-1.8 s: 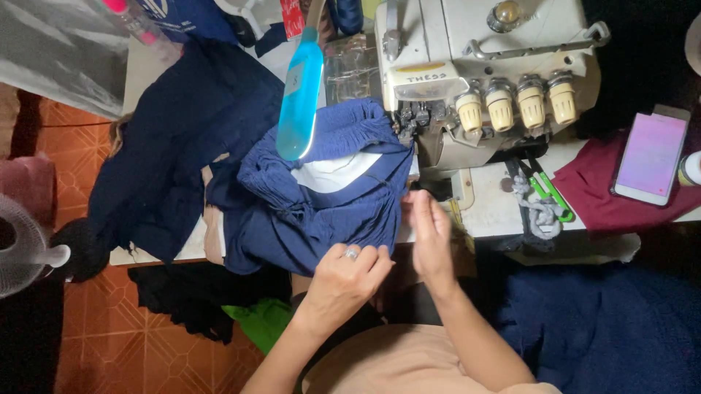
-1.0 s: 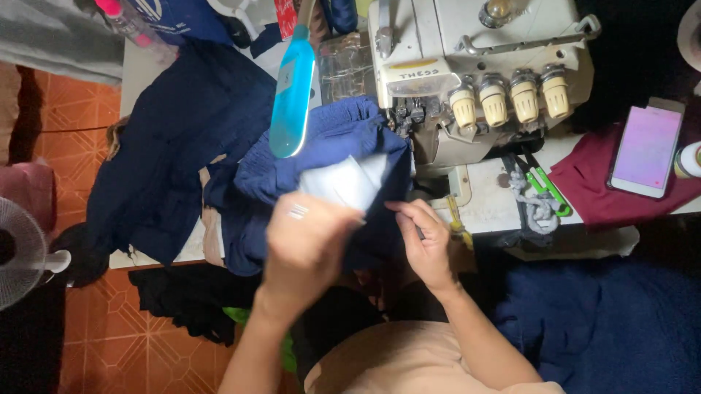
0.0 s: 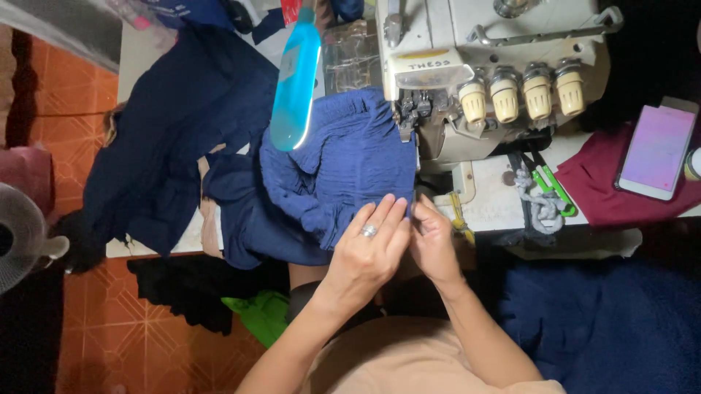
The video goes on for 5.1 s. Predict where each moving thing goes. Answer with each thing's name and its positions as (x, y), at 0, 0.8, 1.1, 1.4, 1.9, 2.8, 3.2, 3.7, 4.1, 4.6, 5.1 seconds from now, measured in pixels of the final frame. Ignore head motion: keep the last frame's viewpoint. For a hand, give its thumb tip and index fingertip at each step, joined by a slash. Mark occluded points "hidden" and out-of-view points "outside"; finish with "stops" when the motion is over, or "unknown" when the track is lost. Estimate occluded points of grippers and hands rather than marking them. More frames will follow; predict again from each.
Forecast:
navy blue shorts with gathered waistband: (334, 177) (336, 173) (339, 171) (334, 160) (329, 160) (351, 190) (323, 206) (327, 197) (334, 193) (334, 191) (340, 185)
left hand: (411, 229)/(411, 221) (405, 218)/(404, 216) (415, 206)/(416, 207) (417, 173)/(417, 168) (403, 196)/(424, 155) (354, 290)/(343, 267) (317, 308)/(302, 308) (340, 305)/(333, 290) (349, 285)/(338, 266) (349, 264)/(323, 256) (368, 283)/(342, 300)
right hand: (391, 219)/(389, 208) (409, 222)/(403, 207) (413, 218)/(409, 218) (413, 196)/(412, 205) (419, 187)/(410, 191) (406, 291)/(399, 281) (408, 266)/(398, 229) (396, 245)/(376, 251) (374, 261)/(384, 273) (372, 260)/(378, 239) (373, 264)/(377, 245)

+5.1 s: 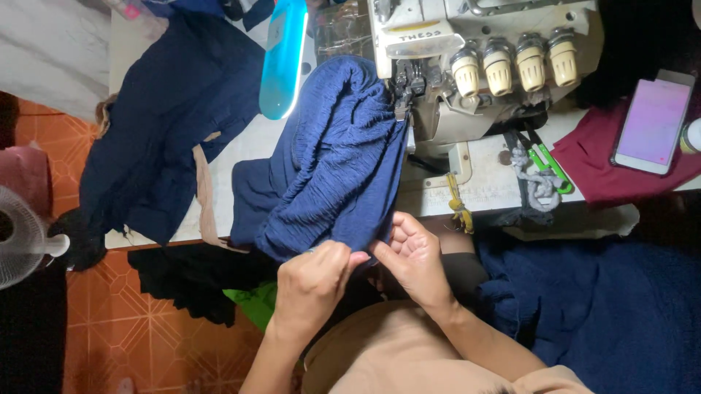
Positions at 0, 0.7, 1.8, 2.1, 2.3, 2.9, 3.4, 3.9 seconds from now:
left hand: (364, 259)/(338, 277) (371, 265)/(380, 242) (379, 280)/(389, 269) (370, 270)/(372, 259) (376, 267)/(375, 254) (416, 287)/(409, 284) (278, 245)/(274, 245) (339, 194)/(317, 178)
right hand: (369, 243)/(373, 224) (389, 245)/(390, 218) (402, 242)/(395, 234) (403, 244)/(397, 235) (401, 245)/(395, 238) (401, 238)/(405, 242) (372, 228)/(390, 240) (385, 236)/(384, 242)

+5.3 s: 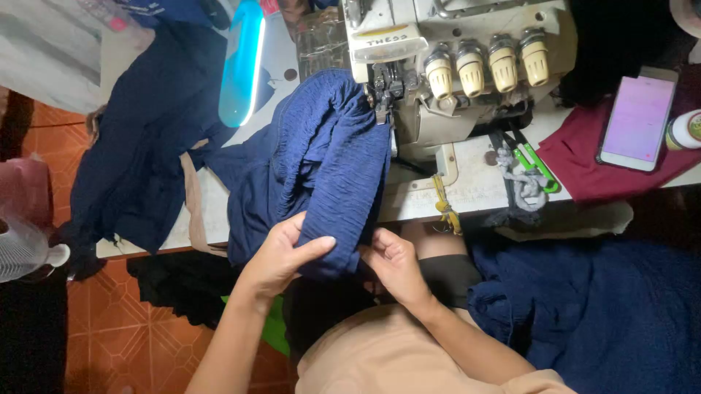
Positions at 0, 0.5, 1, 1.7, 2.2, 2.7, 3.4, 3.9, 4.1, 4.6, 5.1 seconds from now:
navy blue shorts with gathered waistband: (323, 175) (319, 168) (323, 180) (321, 178) (320, 175) (324, 176) (317, 164) (318, 164) (318, 166) (322, 160) (309, 150)
left hand: (334, 239)/(336, 222) (284, 185)/(302, 171) (352, 252)/(345, 258) (357, 259)/(354, 256) (362, 261)/(362, 249) (315, 250)/(316, 251) (260, 180)/(267, 184) (315, 250)/(320, 246) (358, 269)/(362, 256) (382, 236)/(380, 238) (389, 171)/(387, 176)
right hand: (355, 248)/(353, 244) (360, 247)/(357, 246) (356, 252)/(358, 250) (366, 251)/(361, 243) (372, 251)/(364, 247) (375, 255)/(373, 234) (373, 217)/(364, 144) (380, 257)/(399, 213) (378, 262)/(379, 259) (381, 254)/(402, 212) (390, 199)/(396, 178)

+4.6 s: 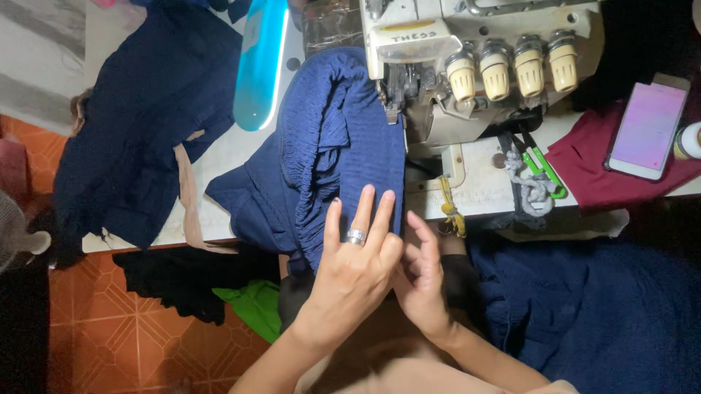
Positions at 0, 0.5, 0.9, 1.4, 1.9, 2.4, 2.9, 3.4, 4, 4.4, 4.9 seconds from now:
navy blue shorts with gathered waistband: (329, 164) (316, 154) (327, 158) (325, 170) (334, 212) (342, 217) (323, 181) (319, 180) (324, 141) (323, 143) (299, 134)
left hand: (391, 248)/(389, 249) (402, 181)/(399, 185) (392, 277)/(400, 258) (341, 262)/(339, 257) (362, 351)/(353, 350) (413, 376)/(419, 351) (196, 218)/(203, 201) (397, 218)/(392, 165) (406, 161)/(350, 69) (371, 200)/(384, 166) (364, 128)/(370, 113)
right hand: (386, 262)/(409, 220) (397, 207)/(404, 185) (401, 181)/(398, 170) (404, 189)/(389, 181) (405, 278)/(398, 257) (378, 298)/(364, 286) (361, 246)/(360, 252) (379, 262)/(377, 242) (385, 194)/(380, 187) (390, 187)/(386, 192) (438, 173)/(427, 193)

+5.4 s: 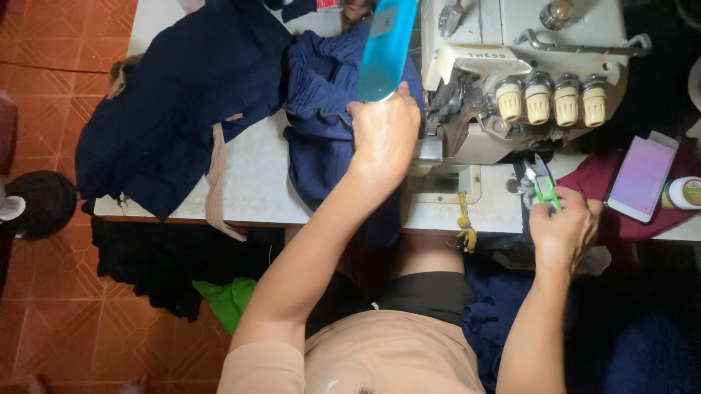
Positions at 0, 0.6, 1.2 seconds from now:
navy blue shorts with gathered waistband: (342, 131) (335, 151) (338, 171)
green thread snips: (543, 186) (454, 166) (555, 204)
left hand: (395, 102)/(401, 105) (393, 172)/(374, 124) (357, 222)/(362, 191)
right hand: (547, 209)/(557, 192) (456, 182)/(472, 162) (542, 208)/(557, 197)

